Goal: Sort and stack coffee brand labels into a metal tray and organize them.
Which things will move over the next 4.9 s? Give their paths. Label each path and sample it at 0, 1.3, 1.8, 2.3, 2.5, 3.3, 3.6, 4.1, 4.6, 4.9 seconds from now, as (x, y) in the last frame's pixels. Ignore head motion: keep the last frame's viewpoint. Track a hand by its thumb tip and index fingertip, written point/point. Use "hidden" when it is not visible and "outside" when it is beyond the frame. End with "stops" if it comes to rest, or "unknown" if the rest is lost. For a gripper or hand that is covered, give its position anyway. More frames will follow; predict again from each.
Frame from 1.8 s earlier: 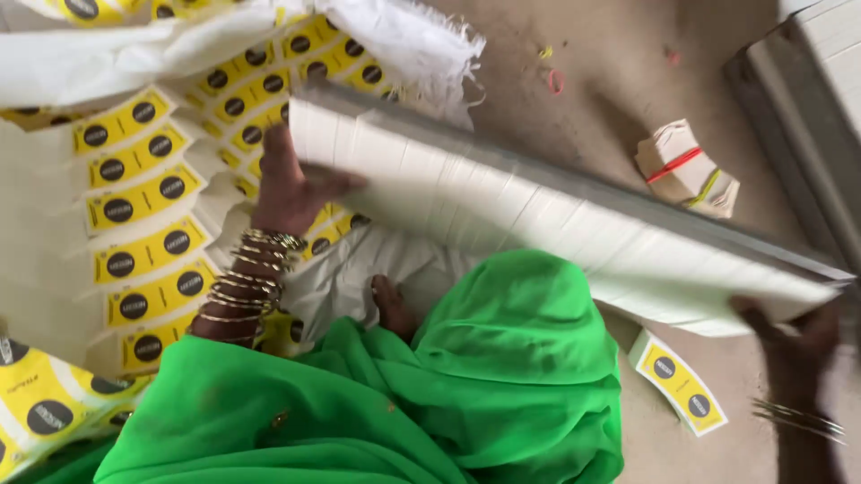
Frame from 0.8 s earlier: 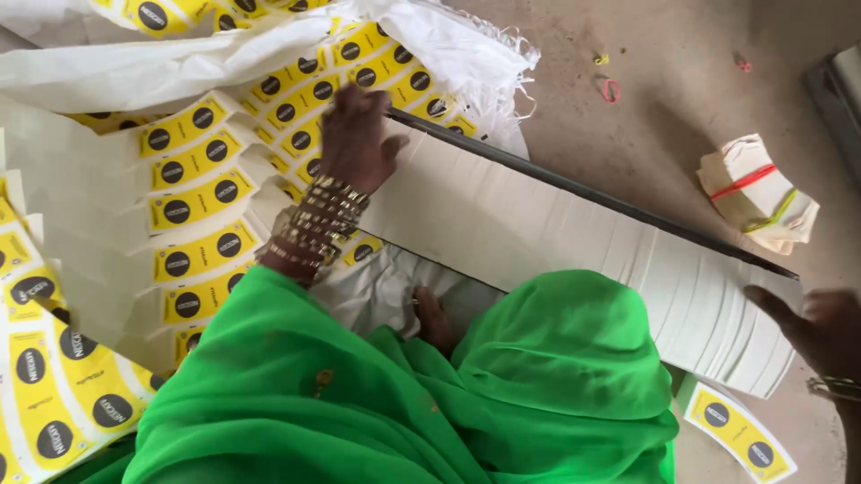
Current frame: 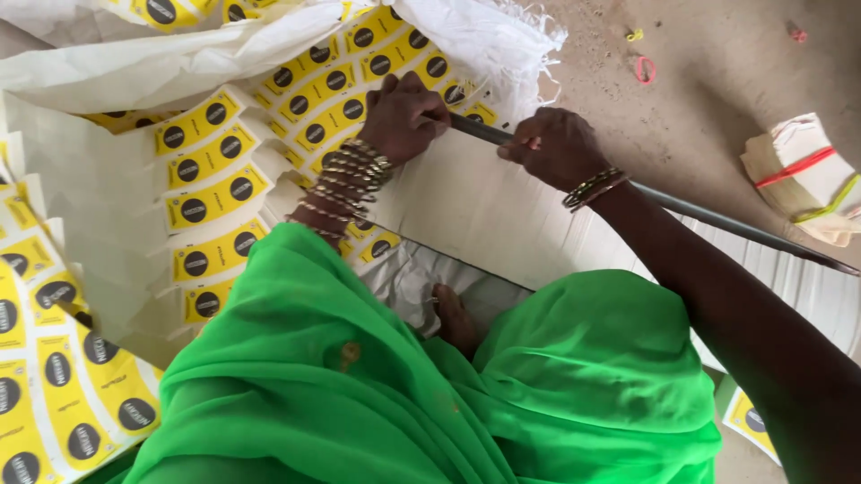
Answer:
long metal tray filled with labels: (592, 235) (636, 231) (632, 235) (668, 257) (704, 255) (690, 261) (694, 253) (692, 246) (710, 258) (710, 258)
left hand: (442, 131)/(443, 125) (442, 129)/(433, 123) (436, 124)/(432, 119) (439, 130)/(434, 125) (462, 142)/(454, 89) (546, 190)/(543, 141) (579, 180)/(577, 164) (607, 203)/(612, 184) (607, 228)/(627, 171) (600, 225)/(617, 164)
right hand: (500, 152)/(518, 151) (493, 162)/(505, 148) (476, 159)/(496, 151) (472, 164)/(484, 152) (502, 167)/(512, 117) (588, 221)/(621, 174) (636, 210)/(651, 192) (633, 211)/(647, 195) (690, 236)/(728, 197) (761, 244)/(785, 213)

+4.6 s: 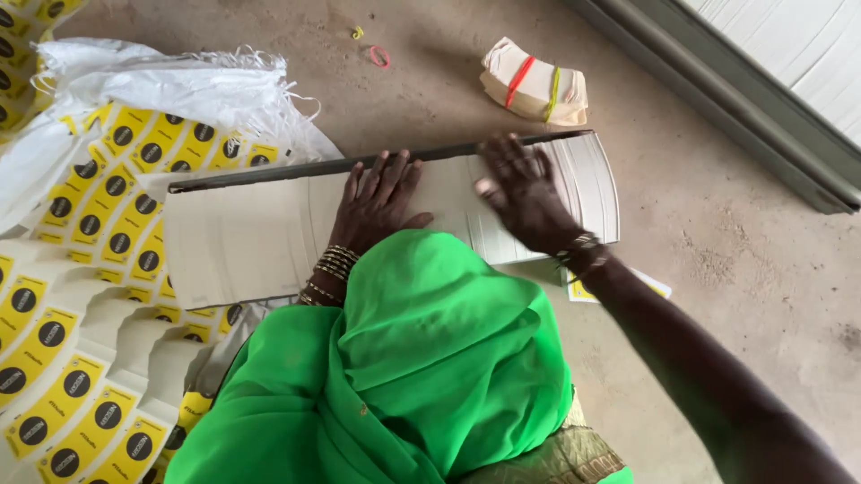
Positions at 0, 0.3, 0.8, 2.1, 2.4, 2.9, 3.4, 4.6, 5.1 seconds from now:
long metal tray filled with labels: (393, 215) (393, 215) (393, 215) (437, 242) (539, 244) (575, 248) (547, 238) (461, 227) (431, 216)
small stack of yellow coffee labels: hidden hidden hidden hidden hidden hidden hidden (706, 198) (646, 167)
left hand: (431, 218)/(415, 163) (423, 219)/(402, 161) (374, 228)/(349, 174) (451, 171)/(455, 140) (603, 226)/(660, 197) (585, 221)/(632, 200) (587, 220)/(630, 198) (582, 224)/(623, 195) (580, 217)/(622, 188)
right hand: (488, 190)/(503, 140) (556, 163)/(566, 125) (453, 219)/(463, 157) (603, 217)/(617, 194) (621, 214)/(640, 207) (649, 308)/(674, 268) (635, 324)/(656, 278) (703, 204)/(725, 194) (640, 174)/(660, 175)

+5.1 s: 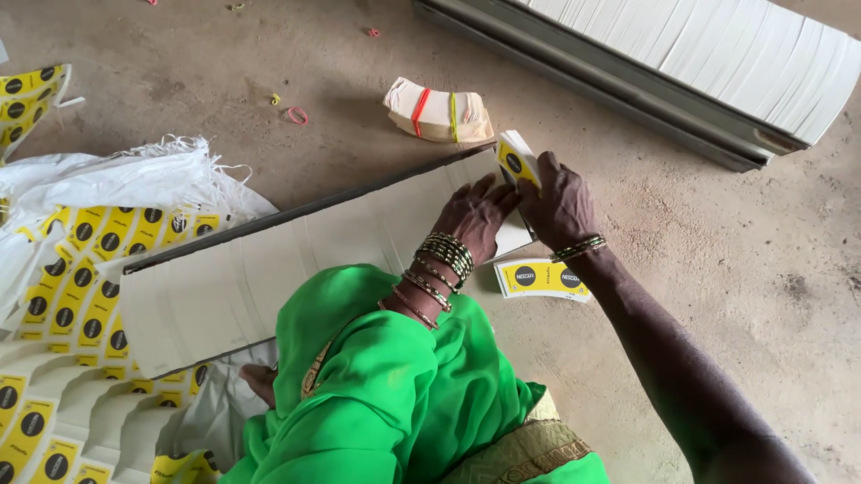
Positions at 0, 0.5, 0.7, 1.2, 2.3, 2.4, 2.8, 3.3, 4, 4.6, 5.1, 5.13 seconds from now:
long metal tray filled with labels: (323, 253) (324, 251) (323, 249) (326, 248) (316, 257) (315, 255) (315, 259) (314, 257) (303, 259) (311, 255) (300, 263) (301, 261)
small stack of yellow coffee labels: (523, 172) (518, 172) (520, 174) (516, 175) (589, 205) (591, 205) (592, 201) (585, 202) stops
thin bunch of yellow coffee labels: hidden hidden hidden hidden hidden hidden hidden (626, 185) (513, 175) (512, 174) (510, 184) (511, 182)
left hand: (489, 224)/(518, 192) (487, 227)/(519, 192) (486, 228)/(519, 191) (469, 218)/(482, 188) (505, 213)/(509, 191) (505, 213)/(506, 193) (505, 209)/(505, 190) (502, 210)/(504, 190) (490, 203)/(504, 183) (468, 203)/(464, 159) (455, 185)/(440, 168) (455, 184)/(440, 168)
right hand: (524, 178)/(540, 175) (517, 179)/(534, 175) (518, 177)/(536, 179) (511, 182)/(528, 178) (593, 200)/(611, 196) (591, 204)/(619, 192) (579, 216)/(610, 185) (602, 182)/(631, 172) (506, 159)/(518, 153) (500, 163)/(518, 167) (501, 168)/(503, 166) (500, 165)/(504, 165)

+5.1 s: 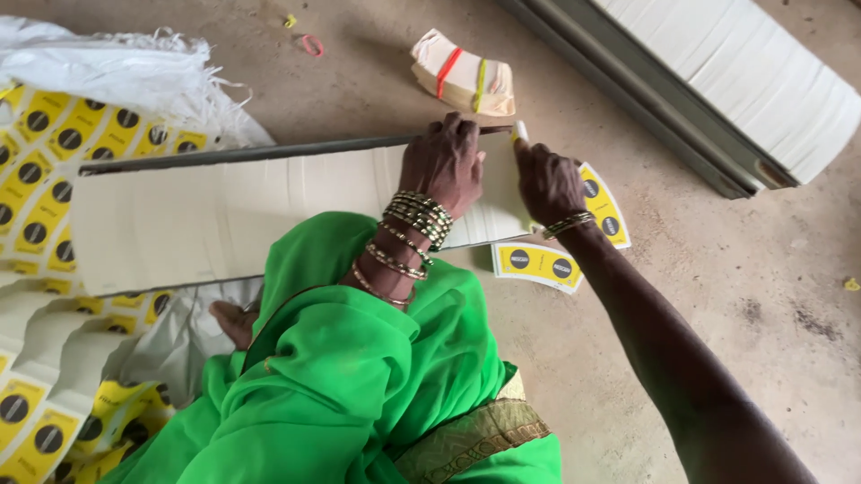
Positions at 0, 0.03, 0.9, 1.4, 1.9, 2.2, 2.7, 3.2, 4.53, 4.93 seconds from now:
long metal tray filled with labels: (299, 208) (301, 207) (302, 208) (293, 214) (291, 205) (291, 205) (262, 212) (307, 199) (299, 203) (303, 191)
label bundle with red and yellow rubber bands: (463, 75) (463, 75) (463, 75) (463, 75) (463, 75) (463, 75) (463, 75) (463, 75) (463, 75) (452, 60)
thin bunch of yellow coffee labels: (526, 172) (527, 170) (524, 169) (521, 203) hidden hidden hidden hidden hidden hidden
left hand: (483, 159)/(472, 139) (483, 158)/(471, 139) (477, 148)/(461, 140) (455, 136)/(441, 141) (282, 141)/(284, 147) (114, 195)/(114, 200) (54, 255)/(58, 257) (79, 201)/(71, 212) (152, 210)/(90, 232) (154, 200)/(109, 226)
right hand: (522, 154)/(523, 153) (522, 152)/(524, 152) (529, 172)/(540, 154) (474, 155)/(487, 113) (489, 151)/(494, 107) (482, 162)/(488, 124) (425, 179)/(431, 135) (436, 166)/(461, 104) (490, 164)/(533, 167) (456, 96)/(449, 28)

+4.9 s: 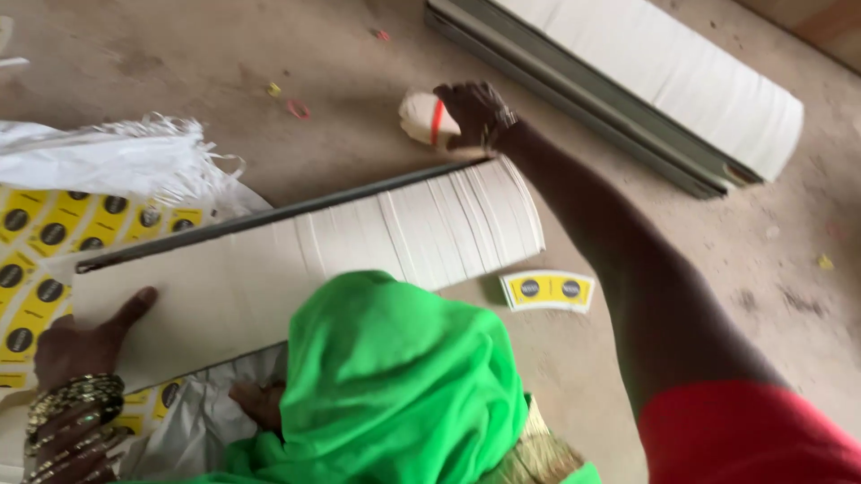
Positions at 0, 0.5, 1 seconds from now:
long metal tray filled with labels: (309, 266) (302, 278) (295, 290)
label bundle with red and yellow rubber bands: (447, 121) (717, 359) (695, 450)
right hand: (453, 154)/(441, 91) (695, 361)/(690, 323) (596, 268)/(632, 250)

